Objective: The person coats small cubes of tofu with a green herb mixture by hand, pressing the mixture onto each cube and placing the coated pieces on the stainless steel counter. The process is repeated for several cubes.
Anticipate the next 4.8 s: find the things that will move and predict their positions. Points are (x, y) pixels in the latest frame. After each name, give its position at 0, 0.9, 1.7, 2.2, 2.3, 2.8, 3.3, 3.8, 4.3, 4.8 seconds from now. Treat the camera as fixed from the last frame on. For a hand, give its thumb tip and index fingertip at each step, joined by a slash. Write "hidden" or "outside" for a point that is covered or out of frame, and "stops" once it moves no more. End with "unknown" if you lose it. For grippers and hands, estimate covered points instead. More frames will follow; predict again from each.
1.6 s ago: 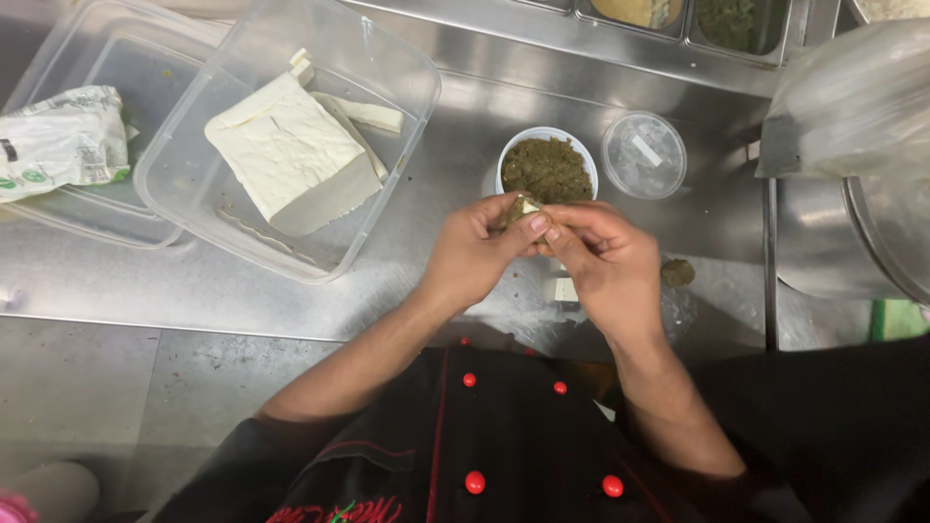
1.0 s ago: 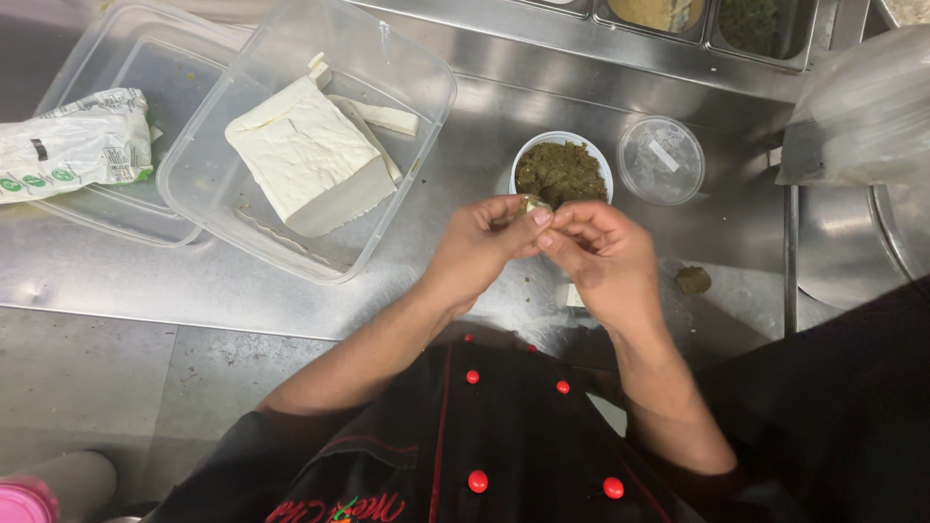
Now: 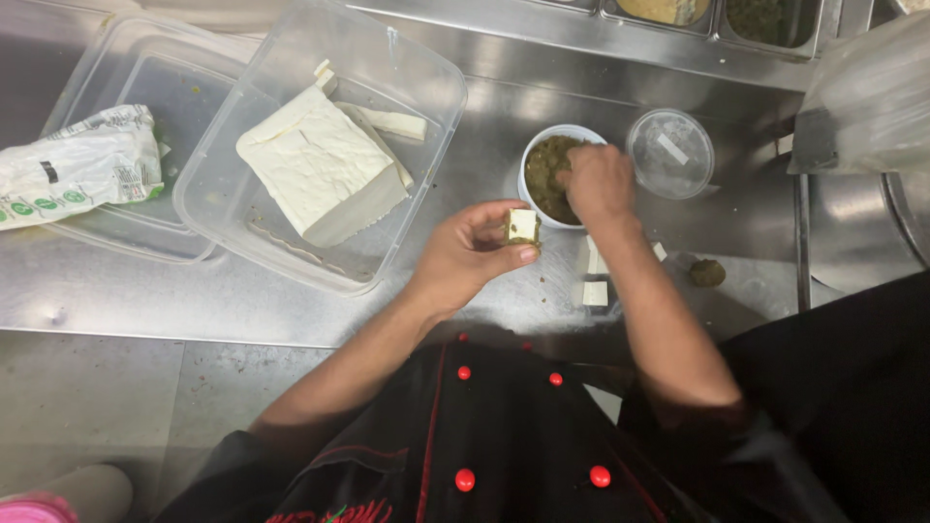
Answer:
herb-coated tofu cube: (522, 228) (553, 205) (582, 218) (596, 229) (602, 230) (621, 235) (620, 234) (631, 237) (632, 237) (619, 240)
left hand: (528, 254)/(528, 213) (547, 232)/(547, 181) (585, 219)/(583, 200) (601, 245)/(602, 208) (598, 239)/(601, 209) (612, 234)/(617, 214) (607, 216)/(616, 214) (625, 241)/(627, 214) (623, 240)/(635, 217) (616, 230)/(622, 218)
right hand: (559, 177)/(570, 165) (590, 229)/(580, 202) (598, 230)/(599, 215) (628, 240)/(623, 226) (636, 243)/(629, 226) (640, 250)/(639, 232) (636, 256)/(641, 231) (650, 259)/(653, 235) (699, 265)/(692, 245) (671, 266)/(682, 247)

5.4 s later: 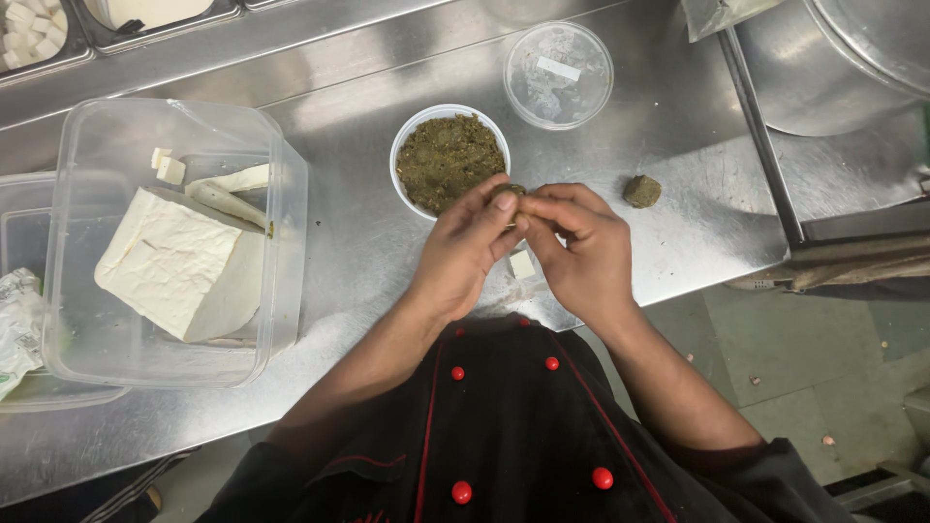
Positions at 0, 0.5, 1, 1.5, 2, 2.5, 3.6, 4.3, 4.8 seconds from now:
herb-coated tofu cube: (509, 199) (507, 198) (495, 199) (436, 191) (388, 220) (403, 242) (441, 237) (455, 256) (462, 249)
left hand: (503, 201)/(513, 176) (512, 213)/(515, 178) (478, 193)/(504, 184) (412, 191)/(441, 184) (372, 216)/(397, 197) (373, 248)/(381, 221) (443, 258)/(430, 235) (442, 262)/(445, 229) (452, 252)/(452, 231)
right hand: (522, 222)/(519, 198) (529, 214)/(528, 200) (549, 204)/(549, 185) (464, 213)/(456, 172) (396, 268)/(374, 208) (424, 250)/(393, 218) (454, 222)/(438, 213) (475, 241)/(442, 227) (476, 237)/(443, 226)

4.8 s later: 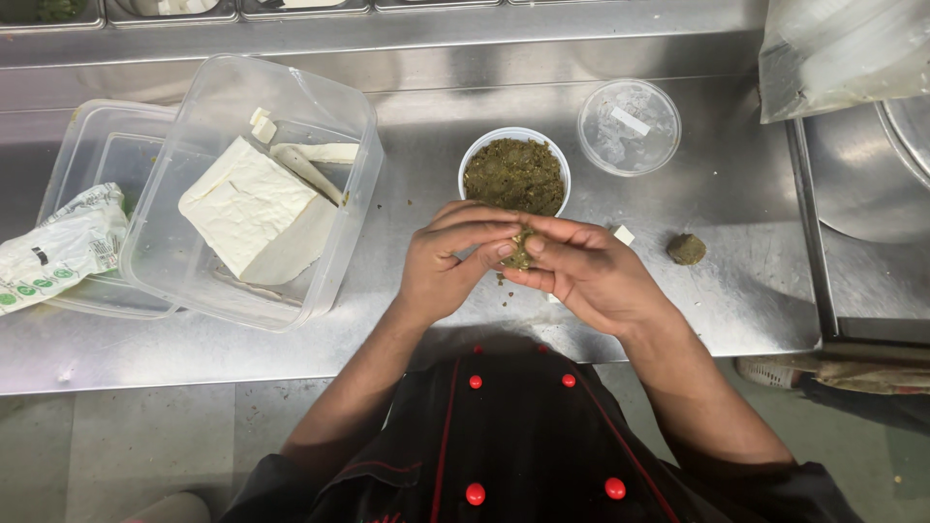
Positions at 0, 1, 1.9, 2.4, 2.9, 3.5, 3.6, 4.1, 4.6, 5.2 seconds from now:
herb-coated tofu cube: (520, 247) (535, 248) (538, 250) (544, 250) (554, 244) (556, 231) (556, 230) (553, 243) (548, 236) (549, 250)
left hand: (510, 248)/(516, 228) (523, 257)/(524, 239) (523, 252)/(530, 215) (526, 252)/(537, 217) (526, 250)/(539, 210) (542, 251)/(545, 218) (540, 248)/(538, 208) (531, 265)/(558, 226) (534, 226)/(546, 209) (532, 238)/(556, 228)
right hand: (537, 239)/(506, 223) (546, 240)/(519, 221) (557, 252)/(532, 228) (565, 264)/(538, 225) (549, 268)/(550, 225) (589, 228)/(567, 220) (590, 231)/(573, 220) (587, 248)/(565, 222) (573, 244)/(554, 212) (565, 260)/(539, 228)

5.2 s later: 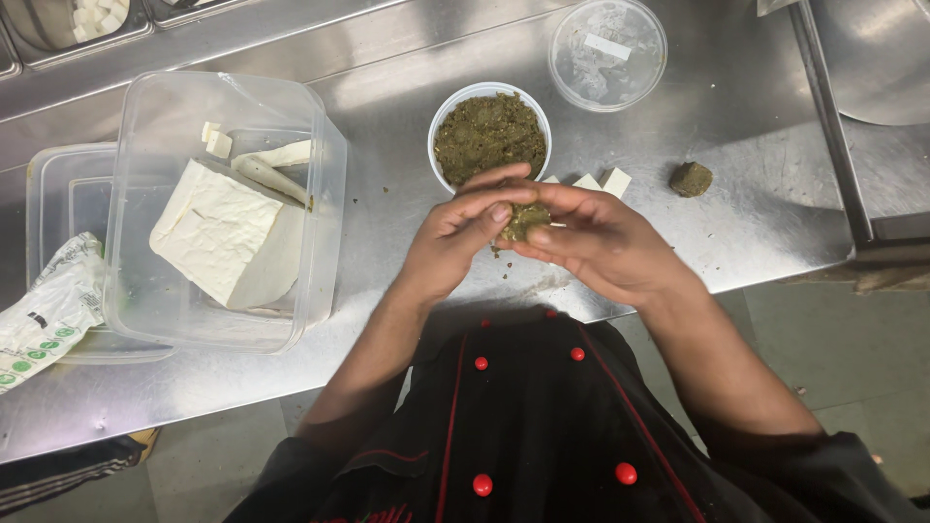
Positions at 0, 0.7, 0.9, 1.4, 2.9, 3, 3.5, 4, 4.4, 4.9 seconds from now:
herb-coated tofu cube: (525, 221) (538, 223) (527, 205) (544, 197) (532, 222) (530, 219) (539, 213) (547, 196) (545, 219) (524, 247)
left hand: (505, 212)/(529, 195) (521, 239)/(532, 210) (496, 200)/(488, 161) (528, 234)/(527, 189) (537, 256)/(549, 221) (542, 247)/(549, 215) (547, 243)/(552, 221) (511, 253)/(490, 188) (387, 303)/(383, 281) (510, 258)/(512, 234)
right hand: (542, 230)/(511, 199) (540, 230)/(517, 203) (551, 225)/(522, 186) (540, 228)/(533, 176) (560, 230)/(525, 197) (559, 228)/(525, 196) (566, 227)/(531, 194) (577, 214)/(546, 183) (556, 243)/(530, 192) (538, 231)/(506, 214)

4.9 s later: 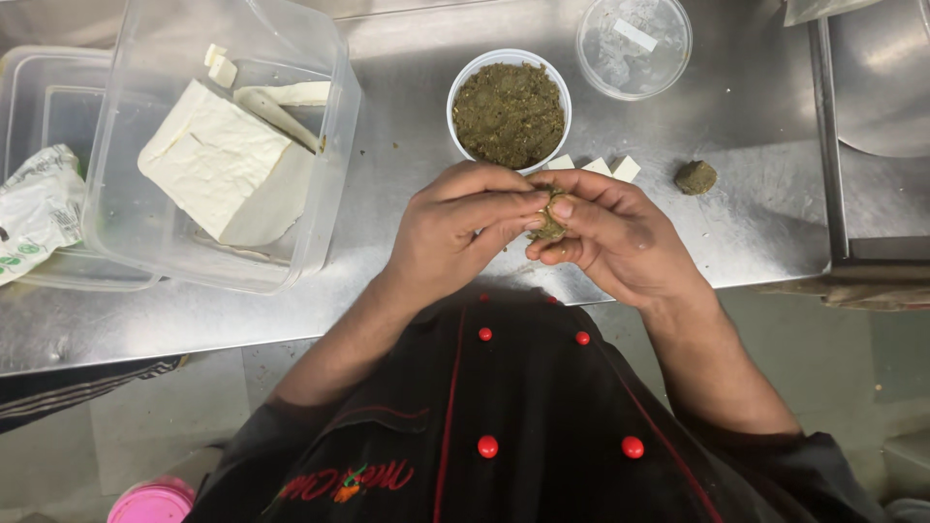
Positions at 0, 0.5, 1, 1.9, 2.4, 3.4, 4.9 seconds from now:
left hand: (534, 223)/(543, 198) (532, 223)/(549, 200) (528, 217)/(533, 172) (528, 221)/(534, 180) (528, 226)/(536, 201) (528, 213)/(542, 190) (545, 234)/(561, 216)
right hand: (563, 201)/(529, 181) (556, 220)/(528, 183) (581, 210)/(539, 167) (554, 223)/(542, 162) (561, 228)/(536, 184) (576, 214)/(544, 191) (566, 228)/(543, 221)

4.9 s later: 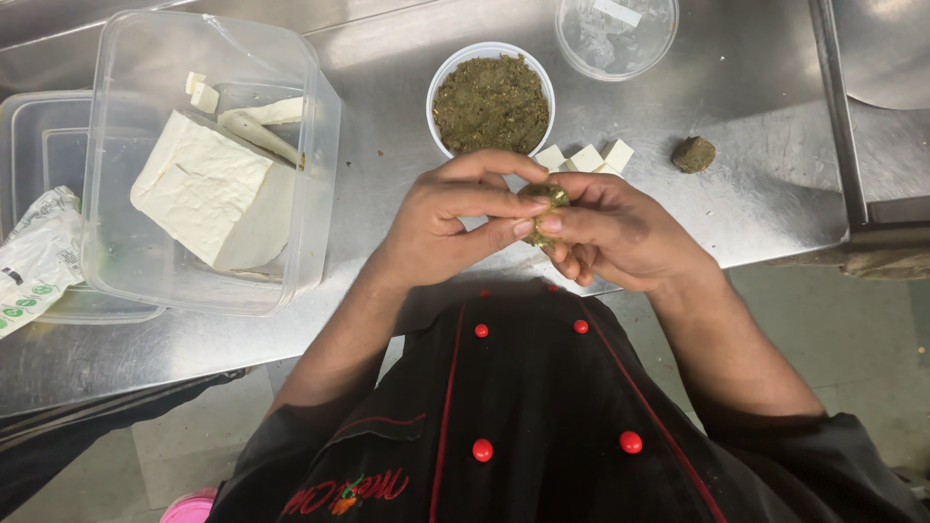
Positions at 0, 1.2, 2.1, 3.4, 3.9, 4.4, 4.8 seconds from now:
herb-coated tofu cube: (543, 212) (519, 178) (542, 203) (548, 211) (544, 212) (533, 187) (512, 192)
left hand: (526, 227)/(539, 207) (500, 176)/(508, 142) (532, 203)/(535, 184) (530, 219)/(551, 193) (534, 217)/(543, 159) (501, 189)/(517, 154) (486, 199)/(470, 118)
right hand: (551, 218)/(529, 212) (564, 199)/(528, 172) (555, 189)/(522, 185) (559, 202)/(535, 210) (568, 198)/(549, 223) (538, 219)/(541, 176) (525, 235)/(550, 143)

